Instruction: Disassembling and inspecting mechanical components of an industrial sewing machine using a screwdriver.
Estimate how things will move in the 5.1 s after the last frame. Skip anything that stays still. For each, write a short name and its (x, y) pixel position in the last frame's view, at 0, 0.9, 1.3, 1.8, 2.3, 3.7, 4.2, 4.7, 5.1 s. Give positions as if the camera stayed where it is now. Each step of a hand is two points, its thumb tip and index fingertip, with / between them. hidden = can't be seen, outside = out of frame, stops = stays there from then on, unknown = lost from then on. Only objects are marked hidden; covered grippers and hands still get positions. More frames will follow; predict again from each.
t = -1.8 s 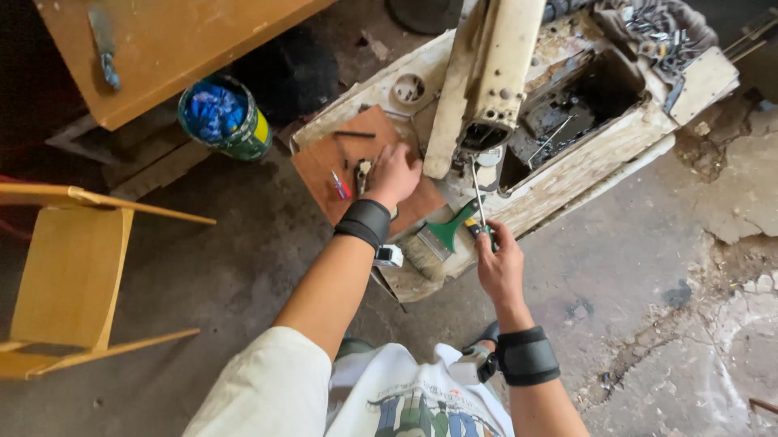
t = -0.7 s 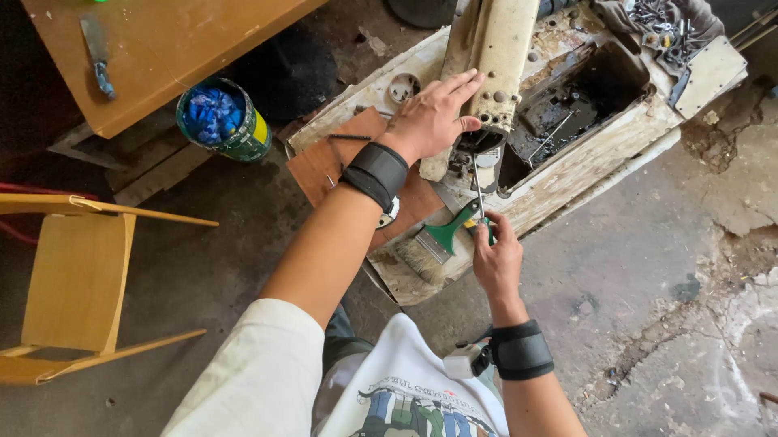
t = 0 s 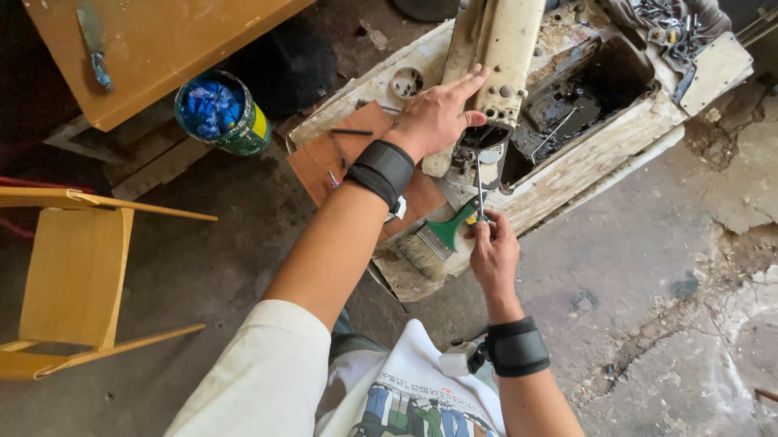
long screwdriver with green handle: (480, 199) (479, 196) (479, 198) (478, 197) (483, 199) (491, 200) (495, 196) (498, 192) (496, 198)
left hand: (487, 118)/(489, 65) (489, 117)/(491, 63) (487, 117)/(490, 63) (486, 120)/(490, 64) (487, 120)/(491, 66) (478, 117)/(477, 79) (477, 111)/(483, 72) (477, 115)/(479, 79) (460, 118)/(478, 71)
right hand: (482, 220)/(481, 211) (481, 221)/(475, 213) (479, 218)/(479, 214) (476, 218)/(481, 214) (480, 218)/(492, 212) (499, 227)/(497, 215) (508, 224)/(501, 214) (503, 225)/(510, 209) (498, 221)/(503, 212)

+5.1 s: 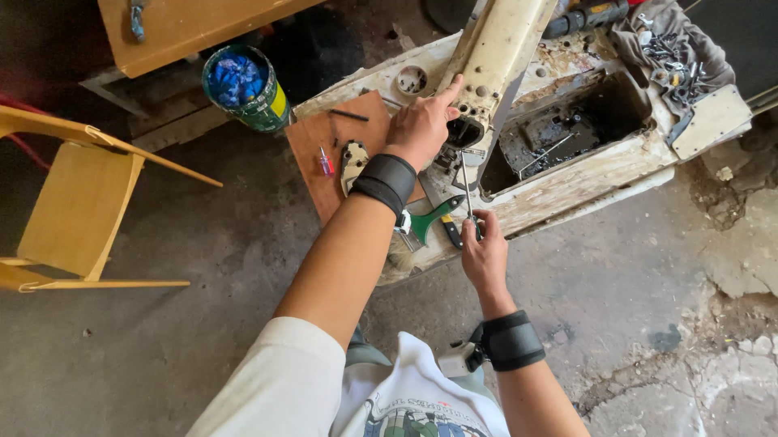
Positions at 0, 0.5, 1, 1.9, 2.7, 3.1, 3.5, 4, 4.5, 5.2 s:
long screwdriver with green handle: (468, 199) (464, 196) (458, 189) (445, 182) (443, 189) (444, 183) (441, 183) (440, 194) stops
left hand: (440, 113)/(462, 73) (440, 110)/(459, 70) (439, 111)/(458, 72) (455, 104)/(462, 69) (451, 108)/(459, 72) (449, 106)/(456, 71) (446, 105)/(450, 71) (444, 111)/(450, 75) (445, 117)/(449, 82) (444, 114)/(434, 118)
right hand: (466, 221)/(474, 214) (463, 216)/(468, 211) (458, 208)/(458, 205) (432, 205)/(438, 203) (434, 209)/(441, 205) (443, 205)/(440, 201) (444, 204)/(438, 205) (432, 215)/(438, 211) (434, 217)/(439, 211) (426, 212)/(434, 214)

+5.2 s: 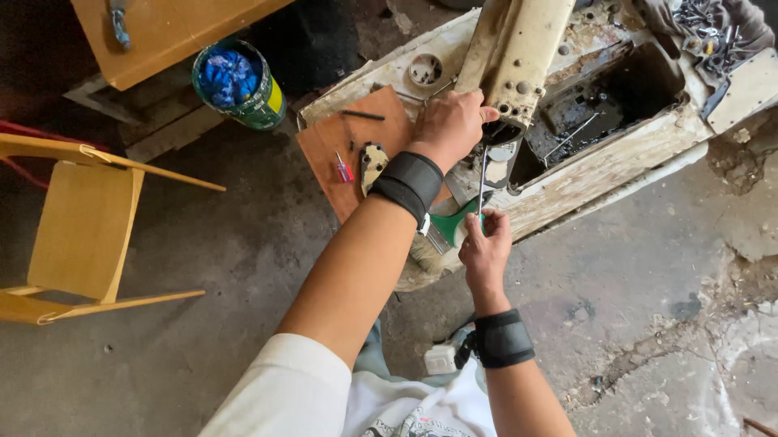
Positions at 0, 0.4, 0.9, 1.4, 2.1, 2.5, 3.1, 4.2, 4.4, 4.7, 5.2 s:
long screwdriver with green handle: (481, 191) (483, 189) (483, 188) (483, 193) (495, 192) (499, 184) (496, 183) (495, 193) (498, 192) (500, 193) (506, 201)
left hand: (496, 108)/(481, 111) (495, 105)/(483, 111) (495, 108)/(480, 113) (496, 101)/(483, 108) (497, 98)/(488, 109) (496, 95)/(491, 106) (498, 96)/(491, 106) (504, 110)/(489, 121) (507, 110)/(490, 120) (508, 111)/(493, 119) (513, 108)/(500, 116)
right hand: (473, 212)/(480, 213) (479, 210)/(477, 209) (475, 213)/(484, 209) (482, 214)/(481, 211) (491, 215)/(498, 210) (494, 208)/(493, 204) (492, 207)/(489, 205) (489, 216)/(493, 214) (500, 215)/(492, 212) (495, 219)/(500, 212) (506, 228)/(504, 220)

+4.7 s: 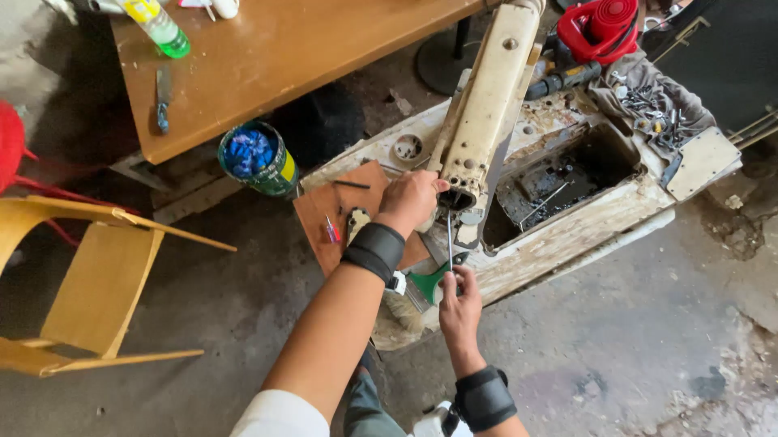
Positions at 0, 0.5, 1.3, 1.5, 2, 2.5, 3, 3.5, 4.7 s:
long screwdriver with green handle: (450, 251) (456, 259) (421, 253) (413, 257) (393, 259) (396, 252) (394, 258) (398, 253) (404, 244)
left hand: (445, 180)/(436, 187) (447, 178)/(441, 184) (424, 312)/(419, 303) (404, 304)/(408, 304) (380, 293)/(376, 285) (388, 282)/(381, 282) (386, 276)/(388, 295) (390, 272)/(393, 290) (391, 270)/(391, 278)
right hand: (445, 274)/(452, 269) (455, 284)/(456, 277) (419, 287)/(418, 277) (414, 280)/(412, 273) (409, 182)/(407, 157) (399, 179)/(401, 155) stops

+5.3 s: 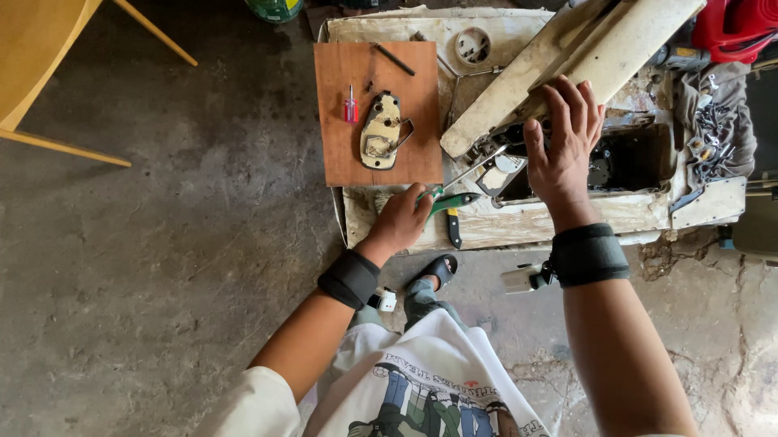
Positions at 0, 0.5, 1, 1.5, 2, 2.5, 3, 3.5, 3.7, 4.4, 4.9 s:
left hand: (431, 197)/(425, 198) (435, 200)/(429, 186) (441, 201)/(430, 188) (445, 205)/(437, 190) (439, 200)/(436, 195) (445, 200)/(432, 184) (439, 198)/(432, 203) (440, 200)/(437, 212) (442, 203)/(436, 216) (441, 206)/(432, 202) (453, 204)/(440, 217)
right hand: (528, 120)/(544, 87) (528, 120)/(545, 88) (528, 122)/(544, 89) (526, 124)/(541, 93) (526, 126)/(542, 95) (525, 127)/(541, 95) (527, 125)/(542, 93) (532, 114)/(534, 97) (516, 110)/(523, 99) (506, 100)/(521, 91) (510, 105)/(521, 89)

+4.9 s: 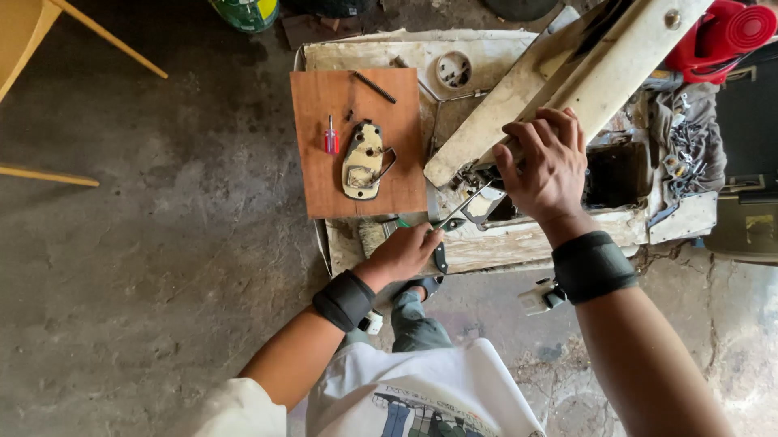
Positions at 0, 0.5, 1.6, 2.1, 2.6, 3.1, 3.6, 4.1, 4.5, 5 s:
long screwdriver with green handle: (452, 214) (454, 213) (446, 212) (357, 113) (362, 94) (421, 130) (469, 194) (457, 215) (557, 154) (553, 134)
left hand: (441, 233)/(427, 244) (443, 234)/(427, 239) (439, 233)/(420, 231) (350, 136)/(341, 142) (358, 111)/(348, 113) (421, 170)/(414, 168) (458, 241)/(453, 229) (458, 258)/(453, 244) (440, 255)/(433, 249) (478, 185)/(468, 183)
right hand: (498, 145)/(509, 128) (498, 146)/(510, 129) (505, 150)/(513, 139) (508, 151)/(519, 142) (513, 144)/(523, 129) (507, 149)/(519, 129) (462, 216)/(463, 203) (460, 226)/(457, 210) (554, 176)/(537, 179) (549, 148)/(545, 130)

